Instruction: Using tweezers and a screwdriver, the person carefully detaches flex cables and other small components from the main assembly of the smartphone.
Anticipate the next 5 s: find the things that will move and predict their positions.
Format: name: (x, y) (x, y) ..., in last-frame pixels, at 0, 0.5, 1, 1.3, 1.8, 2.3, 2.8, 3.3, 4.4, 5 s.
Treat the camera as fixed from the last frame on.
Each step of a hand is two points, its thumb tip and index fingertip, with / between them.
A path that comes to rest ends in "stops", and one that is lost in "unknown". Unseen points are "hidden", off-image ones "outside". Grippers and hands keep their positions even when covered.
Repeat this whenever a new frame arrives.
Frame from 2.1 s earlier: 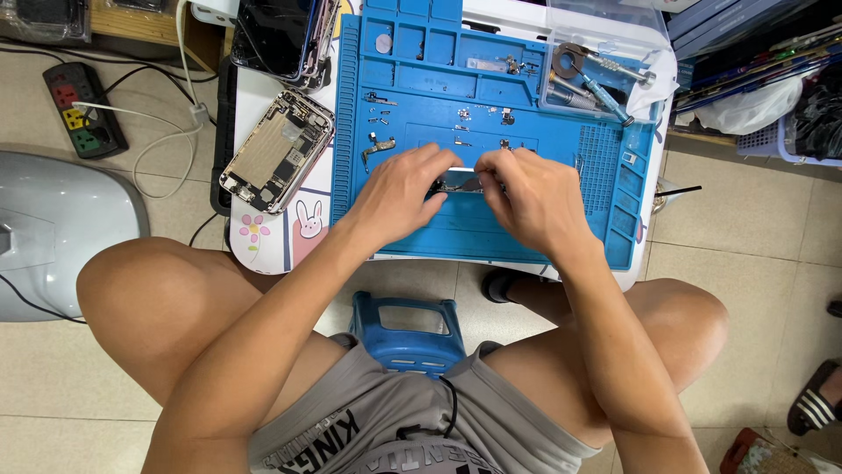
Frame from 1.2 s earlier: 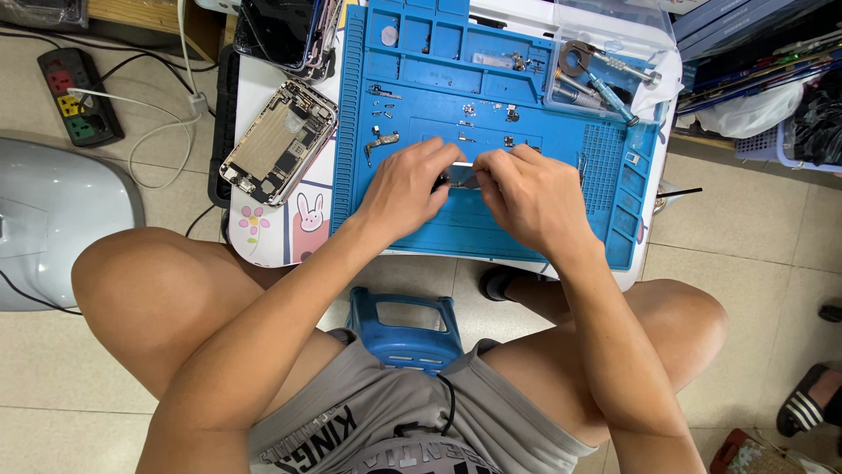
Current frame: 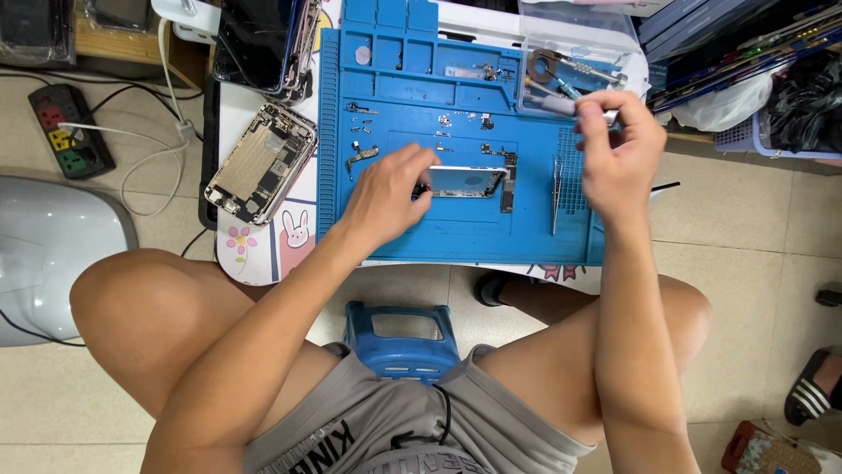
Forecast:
silver phone rear housing: (460, 183) (461, 183) (461, 182) (461, 184) (462, 187) (476, 183) (463, 199) (461, 201) (463, 196) (454, 230)
precision screwdriver: (588, 107) (601, 81) (589, 89) (580, 88) stops
left hand: (423, 193)/(433, 176) (424, 190)/(433, 178) (424, 190)/(437, 175) (423, 192)/(438, 175) (429, 197)/(438, 182) (475, 220)/(461, 205) (481, 217)/(457, 220) (483, 221)/(452, 224) (444, 203)/(442, 229) (419, 207)/(428, 194)
right hand: (588, 102)/(578, 105) (620, 91)/(614, 76) (603, 97)/(596, 85) (600, 100)/(591, 96) (600, 137)/(586, 127) (490, 230)/(487, 217) (490, 233)/(471, 229) (474, 238)/(464, 231) (477, 227)/(469, 225) (484, 210)/(475, 213)

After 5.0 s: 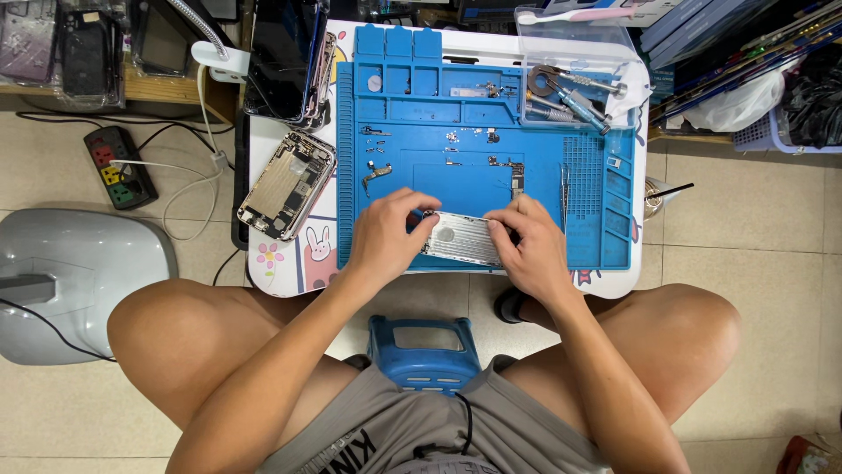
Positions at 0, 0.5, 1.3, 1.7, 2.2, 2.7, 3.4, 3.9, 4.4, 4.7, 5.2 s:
silver phone rear housing: (466, 238) (448, 211) (448, 203) (449, 203) (457, 203) (457, 203) (463, 204) (461, 203) (450, 209) (444, 213) (445, 215)
metal tweezers: (564, 198) (564, 198) (564, 198) (565, 193) (565, 188) (575, 186) (520, 185) (481, 192) (407, 158) (394, 152) (395, 152)
left hand: (432, 218)/(440, 205) (412, 194)/(419, 186) (413, 230)/(412, 177) (412, 231)/(413, 178) (421, 232)/(421, 180) (423, 229)/(422, 180) (430, 229)/(428, 183) (432, 229)/(429, 181) (438, 227)/(428, 197) stops
right hand: (493, 218)/(485, 221) (468, 238)/(475, 184) (471, 227)/(482, 185) (482, 212)/(494, 184) (561, 202)/(572, 204) (572, 199)/(577, 205) (524, 186)/(520, 184) (482, 194)/(479, 184) (410, 162)/(410, 154) (403, 153)/(402, 148) (403, 154)/(403, 152)

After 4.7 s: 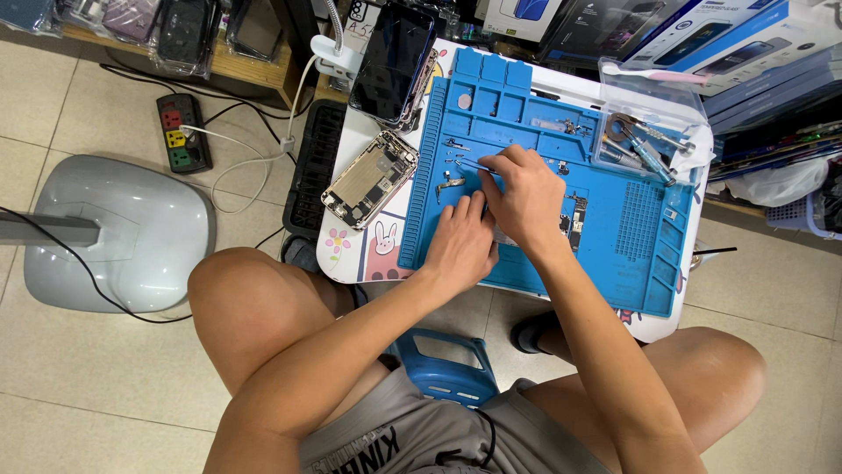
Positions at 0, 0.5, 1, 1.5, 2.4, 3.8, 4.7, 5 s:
silver phone rear housing: (501, 233) (502, 235) (523, 231) (532, 233) stops
metal tweezers: (479, 167) (479, 167) (545, 221) (548, 247) (536, 248) stops
left hand: (491, 245)/(488, 218) (492, 246)/(490, 217) (493, 248)/(500, 201) (492, 247)/(515, 208) stops
right hand: (483, 170)/(482, 165) (482, 171)/(482, 169) (566, 223)/(546, 233) (555, 251)/(551, 253) (547, 254)/(543, 258) stops

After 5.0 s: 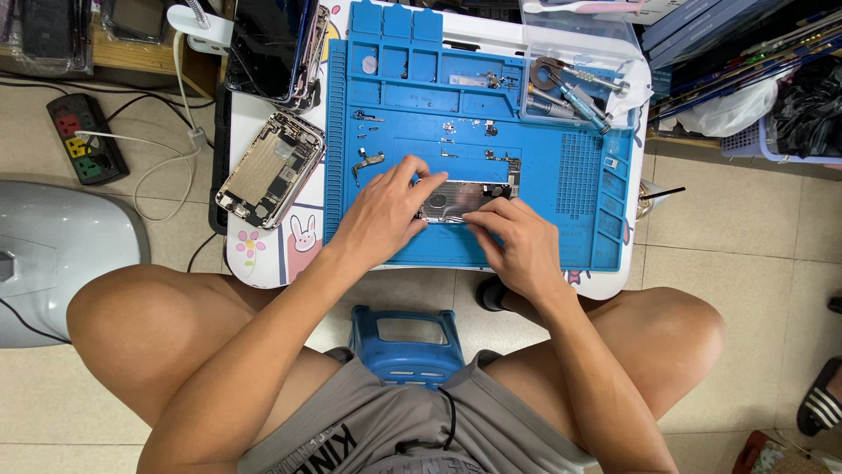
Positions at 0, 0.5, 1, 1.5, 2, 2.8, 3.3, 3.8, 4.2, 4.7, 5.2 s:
silver phone rear housing: (462, 201) (461, 201) (463, 201) (462, 201) (461, 200) (455, 201) (459, 203) (461, 203) (459, 203) (452, 207) (445, 210)
metal tweezers: (460, 220) (459, 219) (459, 219) (459, 221) (460, 221) (489, 197) (489, 197) (492, 192) (482, 174) (395, 139) (378, 141)
left hand: (418, 223)/(439, 183) (419, 223)/(439, 183) (419, 224)/(439, 184) (418, 223)/(439, 182) (418, 223)/(436, 180) (419, 224)/(420, 207) (429, 224)/(435, 220) (428, 223)/(435, 219) (429, 221)/(434, 219) (429, 218)/(431, 207) (434, 219)/(435, 196)
right hand: (472, 220)/(468, 225) (471, 219)/(468, 222) (471, 219)/(467, 225) (471, 221)/(468, 225) (473, 222)/(469, 224) (492, 201)/(486, 189) (491, 199)/(487, 191) (493, 193)/(492, 176) (481, 178)/(476, 158) (407, 143)/(396, 134) (391, 144)/(384, 143)

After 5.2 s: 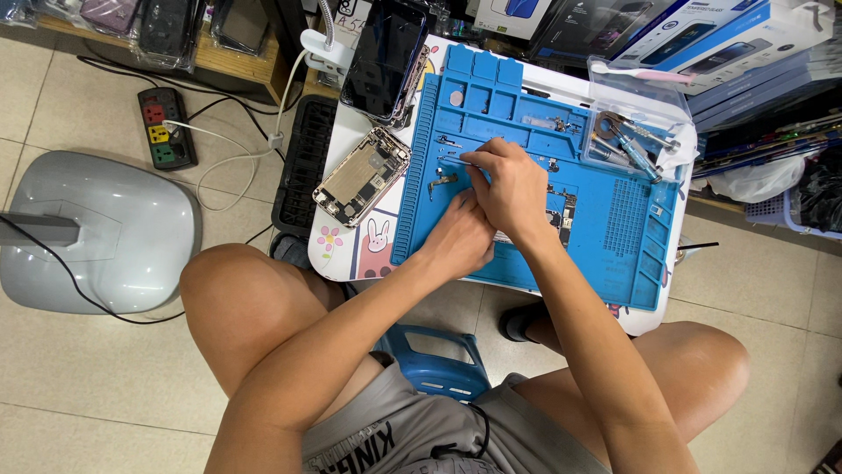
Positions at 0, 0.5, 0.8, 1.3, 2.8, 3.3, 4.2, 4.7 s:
silver phone rear housing: (510, 230) (503, 233) (524, 224) (540, 217) stops
metal tweezers: (460, 162) (497, 175) (546, 217) (553, 236) (558, 241) (548, 243) (539, 247) (533, 245)
left hand: (490, 239)/(493, 219) (497, 248)/(498, 221) (513, 214)/(513, 194) (522, 225)/(532, 214) (516, 232)/(517, 233) (514, 237)/(511, 239) (510, 236)/(501, 240) (510, 234)/(500, 240)
right hand: (471, 166)/(466, 164) (501, 174)/(492, 167) (549, 225)/(547, 213) (550, 239)/(549, 225) (568, 246)/(563, 241) (561, 246)/(555, 250) (558, 247)/(550, 254) (553, 248)/(545, 256)

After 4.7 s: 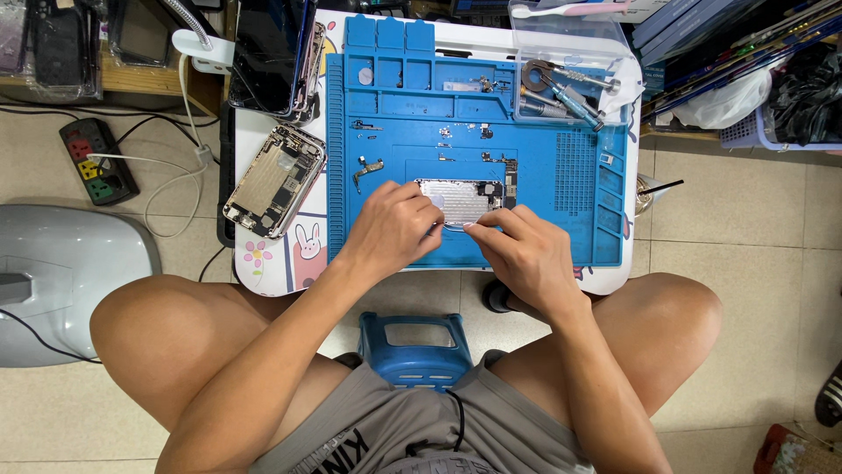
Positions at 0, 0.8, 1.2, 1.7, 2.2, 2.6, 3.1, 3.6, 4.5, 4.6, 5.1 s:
left hand: (439, 218)/(431, 225) (438, 222)/(431, 224) (416, 226)/(430, 191) stops
right hand: (481, 227)/(474, 237) (479, 229)/(470, 237) (470, 221)/(467, 228) stops

